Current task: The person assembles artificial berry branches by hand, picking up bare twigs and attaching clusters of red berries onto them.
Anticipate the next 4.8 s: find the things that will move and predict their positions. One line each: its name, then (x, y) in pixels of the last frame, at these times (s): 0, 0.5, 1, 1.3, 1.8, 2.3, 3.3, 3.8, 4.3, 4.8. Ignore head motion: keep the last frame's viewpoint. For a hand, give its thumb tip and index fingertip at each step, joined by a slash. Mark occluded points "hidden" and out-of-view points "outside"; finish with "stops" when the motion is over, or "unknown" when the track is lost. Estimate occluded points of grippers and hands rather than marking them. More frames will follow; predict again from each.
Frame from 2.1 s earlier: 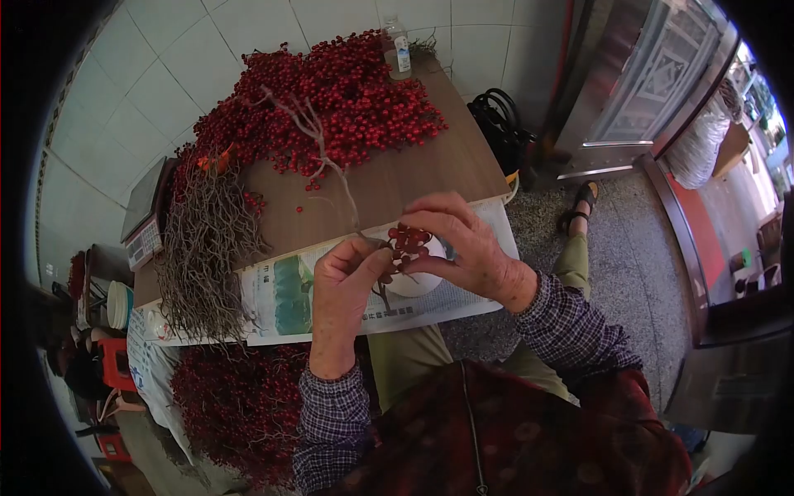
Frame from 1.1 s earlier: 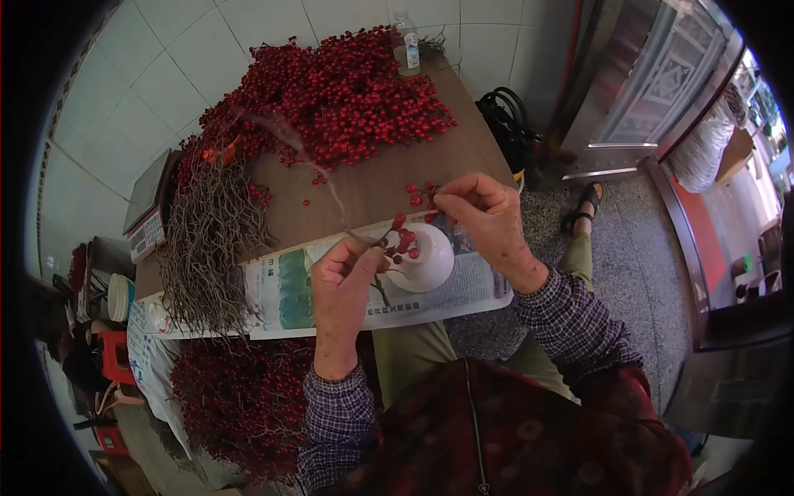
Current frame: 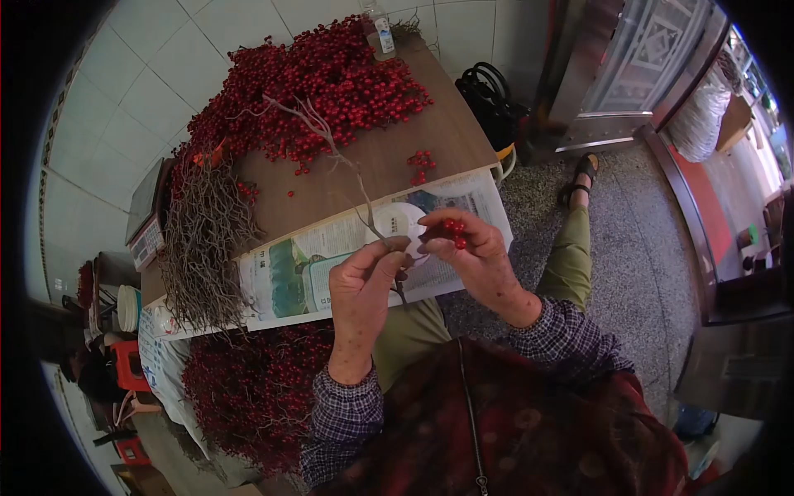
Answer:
forked brown twig: (367, 202) (386, 212) (419, 207) (431, 214) (425, 203) (430, 214) (425, 205) (464, 210) (469, 215) (482, 214)
small red berry sprig: (454, 232) (477, 246) (475, 250) (477, 247) (477, 244) (477, 245) (475, 240) (480, 250) stops
left hand: (398, 255)/(406, 240) (378, 264)/(378, 254) (380, 232)/(379, 228) (384, 227)/(387, 228) (381, 226)/(378, 225) (392, 237)/(389, 235) (402, 258)/(400, 254) (438, 275)/(436, 269) stops
right hand: (432, 242)/(425, 223) (462, 251)/(469, 234) (461, 255)/(471, 241) (462, 253)/(472, 240) (464, 252)/(473, 237) (464, 253)/(468, 239) (458, 246)/(450, 245) (465, 255)/(451, 252) (469, 257)/(457, 257) (471, 255)/(458, 255)

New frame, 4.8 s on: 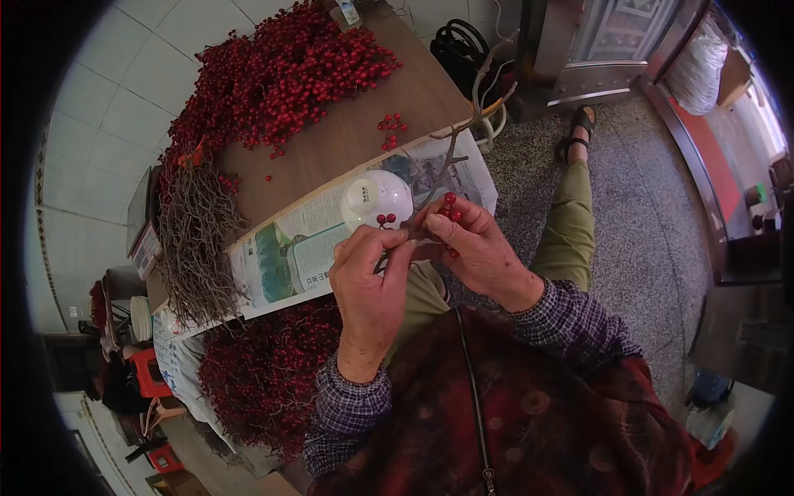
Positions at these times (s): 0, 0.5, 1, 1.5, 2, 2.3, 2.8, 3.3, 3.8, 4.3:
forked brown twig: (444, 170) (443, 171) (451, 172) (421, 206) (389, 285) (364, 286) (328, 267) (348, 230) (344, 228) (346, 217)
small red berry sprig: (392, 129) (392, 129) (392, 129) (392, 129) (392, 129) (392, 129) (389, 126) (412, 142) (480, 211) (485, 247)
small red berry sprig: (449, 213) (445, 216) (440, 220) (422, 261) (381, 351) hidden hidden hidden hidden hidden
left hand: (407, 247)/(402, 241) (404, 246)/(397, 242) (405, 247)/(401, 245) (383, 273)/(381, 267) (339, 301)/(333, 282) (362, 299)/(361, 292) (331, 252)/(339, 258) (347, 208)/(354, 218) (355, 202)/(350, 211) (355, 200)/(348, 201)
right hand: (435, 217)/(421, 217) (427, 222)/(419, 224) (423, 225)/(411, 220) (459, 168)/(439, 152) (371, 241)/(380, 246) (335, 281)/(349, 277) (376, 133)/(382, 112) (407, 128)/(412, 123) (489, 199)/(490, 192) (492, 226)/(486, 219)

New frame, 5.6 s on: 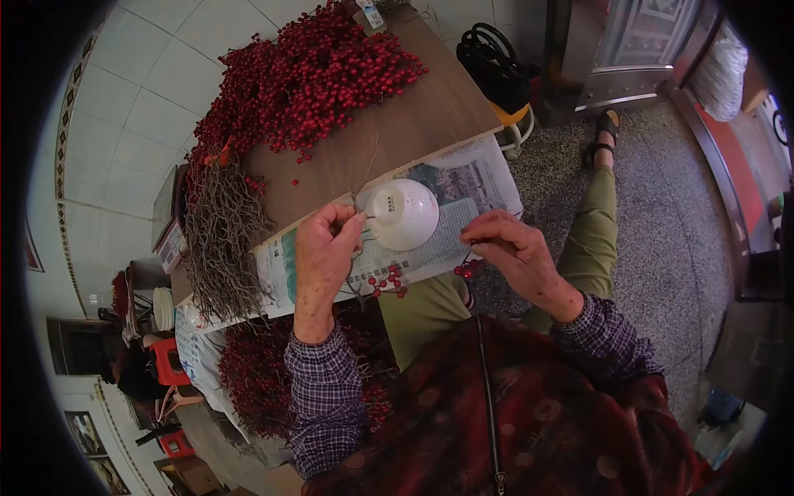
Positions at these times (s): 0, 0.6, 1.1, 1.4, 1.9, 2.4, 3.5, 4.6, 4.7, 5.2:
forked brown twig: (351, 242) (397, 266) (402, 267) (405, 268) (410, 265) (415, 262) (390, 312) (325, 307) (325, 305) (333, 300)
small red berry sprig: (468, 268) (444, 290) (449, 282) (447, 283) (448, 283) (447, 279) hidden hidden hidden hidden
tangled clump of red berry sprigs: hidden hidden hidden hidden hidden hidden hidden (334, 135) (336, 149) (361, 146)
left hand: (359, 217)/(359, 222) (395, 250)/(397, 250) (402, 260)/(399, 264) (407, 260)/(403, 262) (411, 257)/(408, 260) (416, 257)/(412, 261) (399, 303)/(400, 282) (334, 303)/(336, 299) (334, 301)/(336, 297) (341, 293)/(343, 288)
right hand: (479, 251)/(468, 240) (447, 255)/(441, 251) (435, 247)/(436, 254) (436, 250)/(440, 257) (436, 248)/(439, 257) (435, 248)/(441, 257) (385, 302)/(377, 291) (342, 144)/(332, 141) (357, 148)/(346, 147) (399, 129)/(387, 124)

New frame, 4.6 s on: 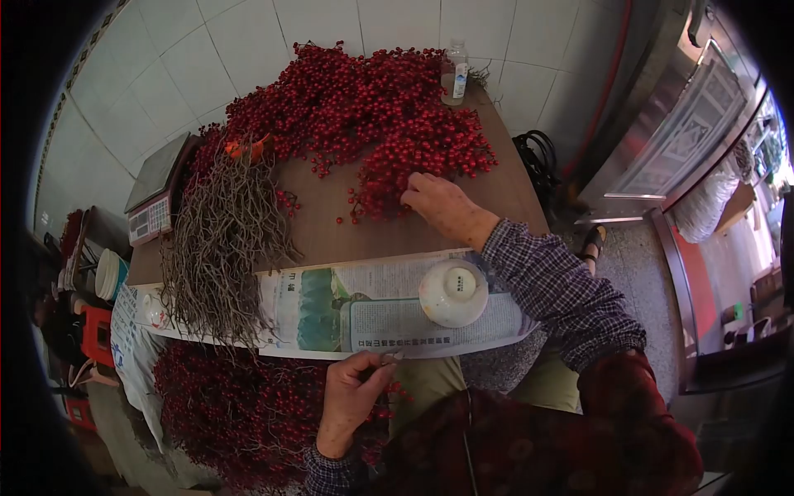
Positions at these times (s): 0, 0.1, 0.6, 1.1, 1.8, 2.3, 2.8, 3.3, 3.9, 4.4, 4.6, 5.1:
forked brown twig: (376, 370) (378, 368) (392, 365) (394, 368) (383, 370) (387, 370) (380, 364) (444, 360) (478, 361) (457, 361) (446, 348) (429, 310)
small red berry sprig: hidden hidden hidden hidden (406, 203) (419, 186) (432, 189) (471, 322) (514, 329) (534, 318) (533, 315) (524, 309)
tangled clump of red berry sprigs: (387, 186) (389, 202) (416, 211) (409, 212) (397, 206) (413, 202) stops
left hand: (388, 367)/(391, 364) (389, 365)/(393, 362) (404, 360)/(405, 354) (406, 362)/(408, 356) (398, 367)/(398, 363) (400, 368)/(401, 362) (392, 359)/(395, 354) (432, 336)/(437, 329) (481, 340)/(487, 334) (463, 324)/(466, 326) (463, 313)/(463, 313) (463, 292)/(452, 290)
right hand: (418, 206)/(410, 199) (440, 219)/(431, 213) (490, 218)/(482, 210) (460, 196)/(464, 190) (412, 199)/(418, 192) (424, 180)/(429, 171) (445, 175)/(444, 179) (470, 316)/(460, 308) (519, 339)/(496, 309) (519, 329)/(518, 312) (521, 324)/(522, 306) (513, 317)/(514, 301)

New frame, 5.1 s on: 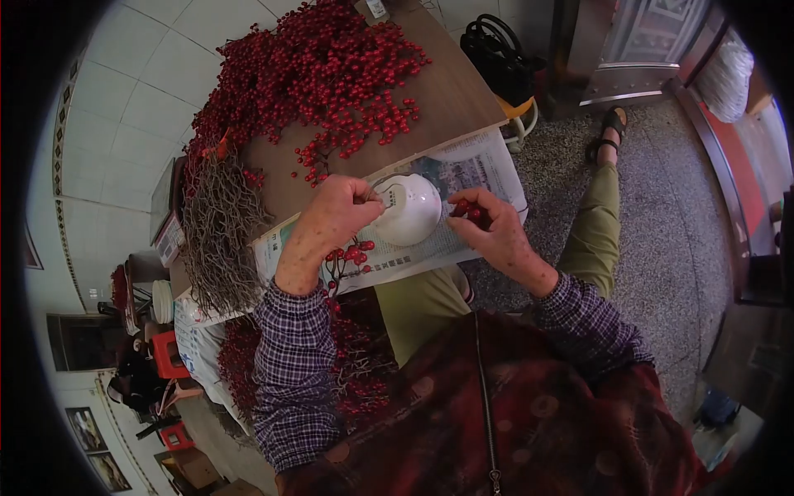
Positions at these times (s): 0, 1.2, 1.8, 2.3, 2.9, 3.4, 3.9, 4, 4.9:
forked brown twig: (347, 236) (344, 233) (389, 268) (396, 277) (396, 280) (399, 283) (404, 276) (404, 276) (401, 269)
small red berry sprig: (468, 211) (470, 210) (467, 230) (462, 242) (461, 244) (465, 246) (466, 242) (466, 242) (455, 235)
left hand: (378, 208)/(374, 209) (375, 203)/(367, 204) (417, 248)/(419, 246) (423, 250)/(424, 251) (424, 254)/(424, 256) (427, 255)/(427, 257) (432, 250)/(434, 254) (432, 249)/(435, 253) (389, 234)/(401, 236)
right hand: (452, 224)/(454, 204) (456, 223)/(455, 204) (459, 226)/(453, 215) (455, 235)/(453, 226) (449, 244)/(452, 236) (450, 243)/(452, 240) (448, 240)/(452, 236) (449, 240)/(451, 235) (446, 223)/(441, 213)

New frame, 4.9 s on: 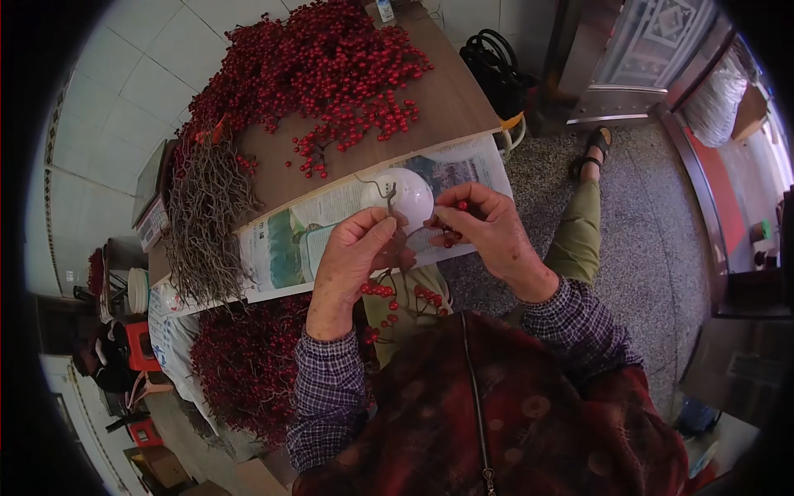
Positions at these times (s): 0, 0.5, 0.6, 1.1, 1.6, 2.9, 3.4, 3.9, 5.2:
forked brown twig: (397, 254) (321, 256) (308, 262) (265, 362) (301, 336) hidden hidden hidden hidden
small red berry sprig: (452, 224) (299, 172) (271, 181) (190, 321) hidden hidden hidden hidden hidden
left hand: (388, 219)/(398, 223) (278, 222)/(291, 222) (262, 233)/(275, 230) (207, 354)/(212, 347) (276, 358)/(273, 353) (222, 213)/(217, 218) (222, 210)/(221, 210) (214, 225)/(206, 215) (238, 201)/(247, 202)
right hand: (444, 212)/(439, 203) (468, 209)/(456, 208) (462, 214)/(452, 213) (441, 223)/(432, 222) (449, 222)/(441, 222) (458, 195)/(451, 195) unknown

